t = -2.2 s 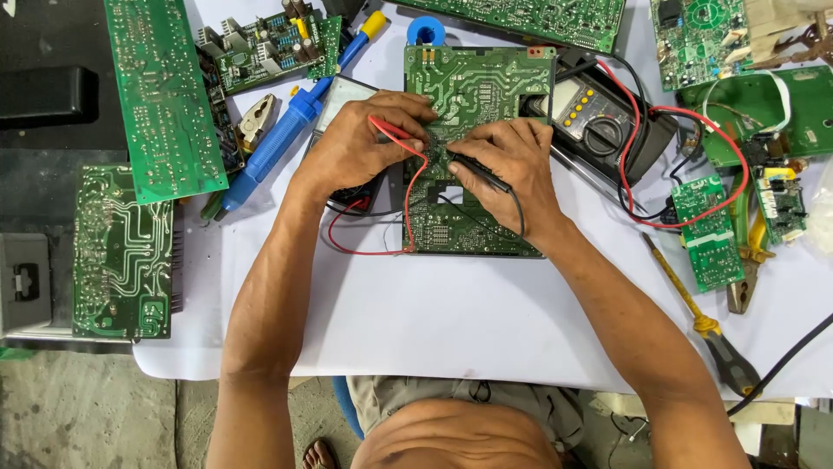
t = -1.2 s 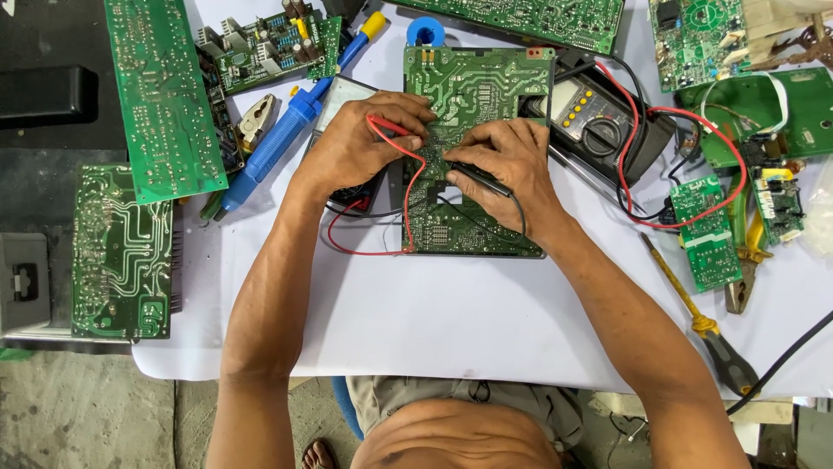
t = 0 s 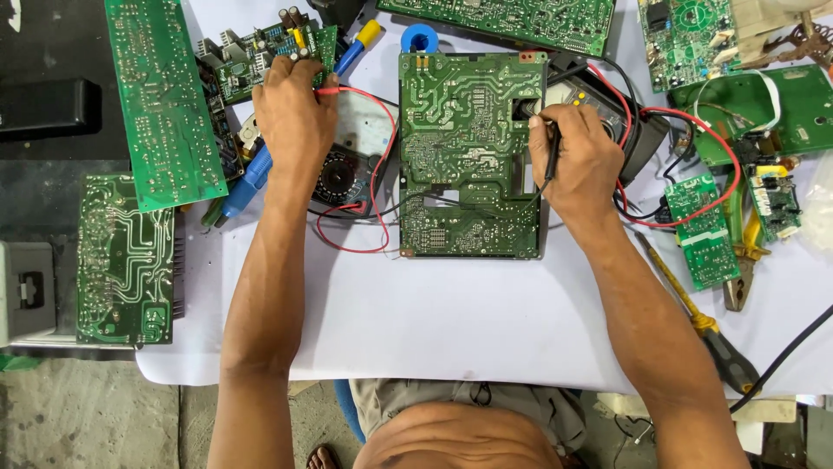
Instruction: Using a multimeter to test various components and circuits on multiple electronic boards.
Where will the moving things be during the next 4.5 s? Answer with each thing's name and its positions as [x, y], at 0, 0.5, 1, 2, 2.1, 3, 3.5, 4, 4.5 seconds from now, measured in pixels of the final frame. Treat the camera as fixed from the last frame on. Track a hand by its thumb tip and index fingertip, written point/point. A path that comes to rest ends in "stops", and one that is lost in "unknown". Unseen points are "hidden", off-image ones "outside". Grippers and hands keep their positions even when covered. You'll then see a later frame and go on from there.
green and brown circuit board with silver heatsinks: [471, 155] [477, 151] [540, 156] [479, 136] [467, 135] [424, 143] [470, 107] [466, 118] [469, 116]
red multimeter probe: [327, 91] [352, 105] [337, 74] [392, 113] [377, 112] [324, 83] [309, 78] [346, 95] [390, 120]
black multimeter probe: [553, 151] [571, 153] [631, 155] [545, 190] [536, 193] [571, 160] [538, 205] [498, 235] [540, 206]
black test probe with red lead: [568, 72] [568, 72] [568, 72] [568, 72] [568, 72] [568, 72] [568, 72] [568, 72] [579, 109]
left hand: [327, 79]/[316, 63] [346, 74]/[339, 70] [314, 89]/[322, 75] [448, 83]/[471, 109] [431, 67]/[466, 90] [385, 56]/[419, 78] [352, 44]/[375, 50] [381, 51]/[365, 101] [432, 81]/[403, 126]
right hand: [539, 117]/[545, 116] [537, 125]/[552, 124] [594, 115]/[611, 119] [510, 166]/[520, 140] [504, 178]/[513, 147] [505, 151]/[503, 155] [502, 165]/[504, 197] [470, 192]/[467, 190] [521, 144]/[522, 143]

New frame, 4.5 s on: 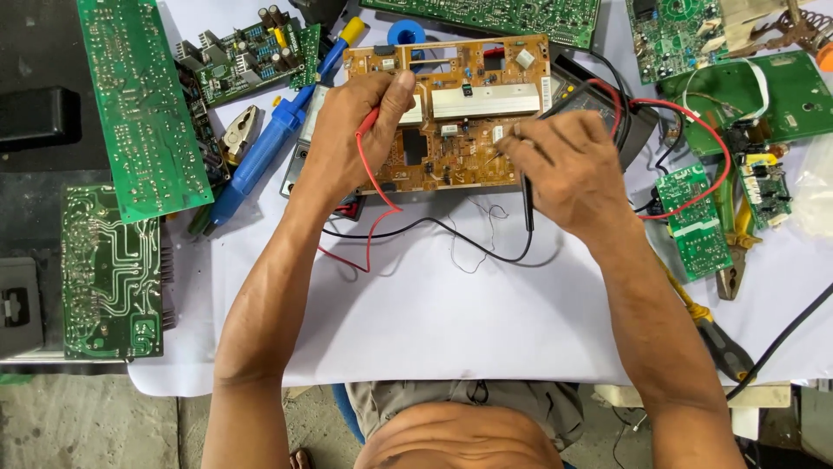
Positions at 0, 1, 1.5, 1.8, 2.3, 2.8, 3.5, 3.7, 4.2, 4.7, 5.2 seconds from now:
red multimeter probe: [370, 120] [478, 194] [417, 137] [427, 140] [437, 148] [438, 149] [454, 134] [458, 131] [459, 134] [449, 128] [457, 145]
black multimeter probe: [527, 202] [502, 245] [548, 181] [523, 175] [502, 179] [502, 181] [533, 142] [537, 133] [542, 133] [541, 137] [551, 157]
black test probe with red lead: [560, 104] [622, 59] stops
left hand: [411, 79]/[385, 125] [463, 206]/[478, 170] [439, 149]/[448, 136] [449, 150]/[456, 136] [455, 148]/[459, 138] [454, 147]/[460, 139] [474, 133]/[473, 117] [476, 133]/[469, 110] [480, 136]/[474, 113] [474, 127]/[468, 116] [483, 153]/[482, 136]
right hand: [506, 140]/[506, 139] [465, 193]/[468, 180] [512, 151]/[510, 126] [478, 162]/[487, 151] [475, 158]/[483, 149] [479, 166]/[482, 149] [507, 128]/[503, 119] [508, 127]/[508, 123] [509, 127]/[506, 125] [508, 130]/[505, 122] [523, 148]/[513, 147]

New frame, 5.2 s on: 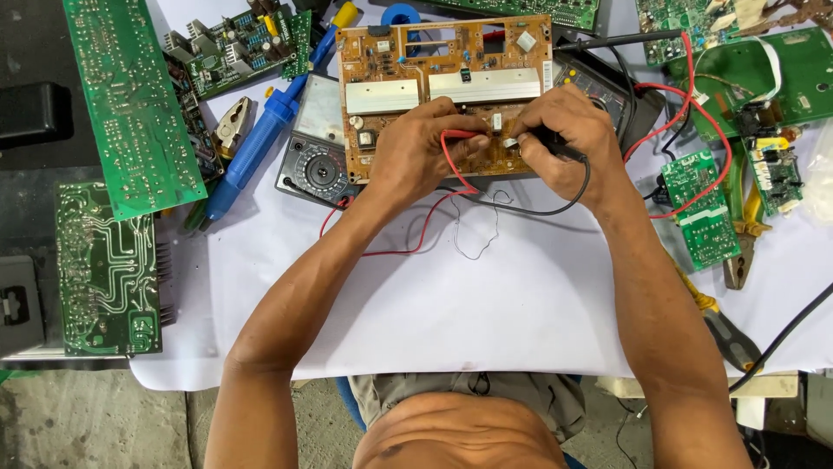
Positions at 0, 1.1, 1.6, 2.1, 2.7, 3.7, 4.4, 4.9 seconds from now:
red multimeter probe: [459, 134] [464, 139] [464, 139] [461, 137] [464, 137] [432, 140] [429, 140] [409, 150]
black multimeter probe: [557, 145] [568, 126] [569, 123] [570, 125] [572, 127] [510, 167] [506, 170] [493, 174]
left hand: [486, 142]/[485, 124] [486, 145]/[487, 128] [486, 144]/[486, 127] [485, 143]/[487, 129] [486, 142]/[485, 128] [456, 137]/[453, 127] [452, 136]/[452, 127] [438, 144]/[432, 136]
right hand: [528, 136]/[518, 135] [516, 132]/[520, 132] [517, 129]/[522, 131] [518, 129]/[524, 133] [517, 130]/[522, 132] [478, 148]/[483, 137] [479, 151]/[480, 136] [458, 158]/[462, 145]

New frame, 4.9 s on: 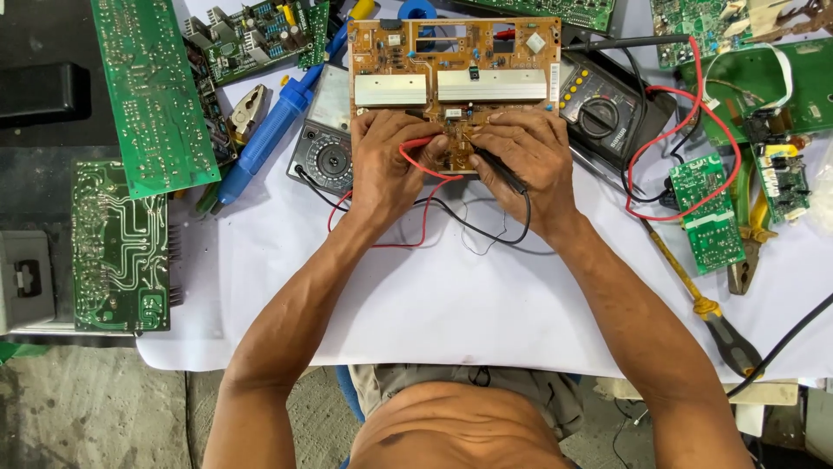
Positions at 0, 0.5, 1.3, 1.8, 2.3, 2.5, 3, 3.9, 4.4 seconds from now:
red multimeter probe: [419, 142] [417, 143] [412, 141] [413, 141] [412, 131] [414, 131] [410, 129] [405, 130] [402, 133]
black multimeter probe: [501, 169] [496, 165] [488, 153] [476, 174] [473, 164] [473, 168] [476, 161] [477, 166] [485, 173]
left hand: [449, 137]/[442, 130] [447, 140]/[441, 134] [442, 139]/[444, 129] [443, 138]/[443, 126] [441, 124]/[437, 110] [442, 124]/[438, 108] [438, 121]/[436, 107] [433, 131]/[431, 124] [431, 135]/[431, 134]
right hand: [468, 152]/[472, 140] [464, 149]/[464, 137] [459, 142]/[455, 128] [450, 148]/[450, 137] [445, 140]/[449, 125] [447, 144]/[450, 128] [451, 141]/[458, 128] [446, 148]/[453, 141] [451, 158]/[458, 151]

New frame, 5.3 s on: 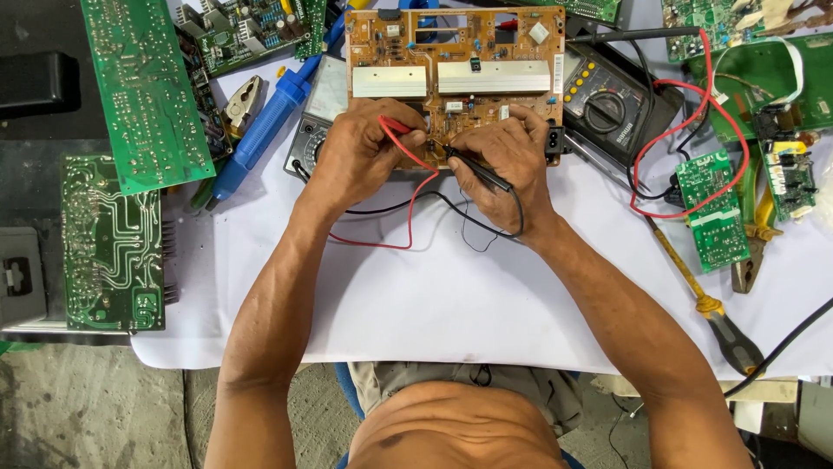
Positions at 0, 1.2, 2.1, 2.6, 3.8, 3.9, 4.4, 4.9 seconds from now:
green and brown circuit board with silver heatsinks: [456, 87] [456, 87] [452, 88] [493, 107] [519, 119] stops
red multimeter probe: [397, 126] [347, 98] [331, 92] [371, 123] [431, 120] [433, 121] [425, 119] [426, 117]
black multimeter probe: [483, 171] [483, 177] [524, 138] [586, 167] [491, 128] stops
left hand: [423, 136]/[425, 134] [385, 96]/[384, 95] [365, 91]/[374, 99] [405, 111]/[368, 86] [447, 115]/[444, 102] [447, 118]/[446, 103] [444, 112]/[442, 100] [441, 114]/[442, 102]
right hand: [446, 159]/[454, 149] [449, 164]/[454, 152] [495, 122]/[501, 105] [542, 140]/[550, 124] [465, 115]/[472, 106] [466, 116]/[473, 107] [459, 114]/[475, 104] [458, 113]/[469, 105]

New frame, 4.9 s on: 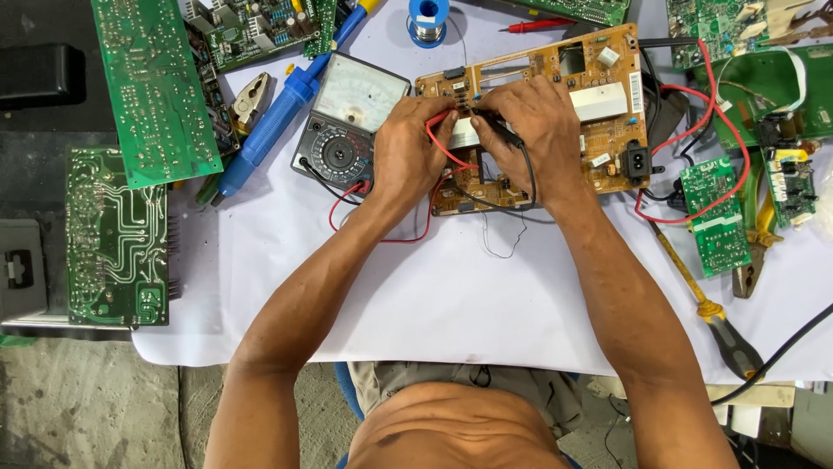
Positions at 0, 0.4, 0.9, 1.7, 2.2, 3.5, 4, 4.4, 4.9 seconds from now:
red multimeter probe: [437, 119] [438, 119] [435, 118] [432, 114] [434, 116] [428, 110] [434, 113] [420, 105] [424, 108]
left hand: [453, 116]/[454, 104] [454, 116]/[453, 105] [455, 115]/[453, 104] [453, 108]/[451, 98] [455, 110]/[456, 99] [451, 104]/[451, 93] [452, 107]/[453, 96] [444, 99]/[444, 96] [447, 102]/[449, 103]
right hand: [471, 115]/[482, 107] [472, 116]/[483, 109] [473, 118]/[484, 110] [475, 120]/[485, 108] [475, 116]/[483, 106] [477, 114]/[487, 102] [472, 117]/[477, 100] [468, 126]/[471, 113] [460, 132]/[466, 117]

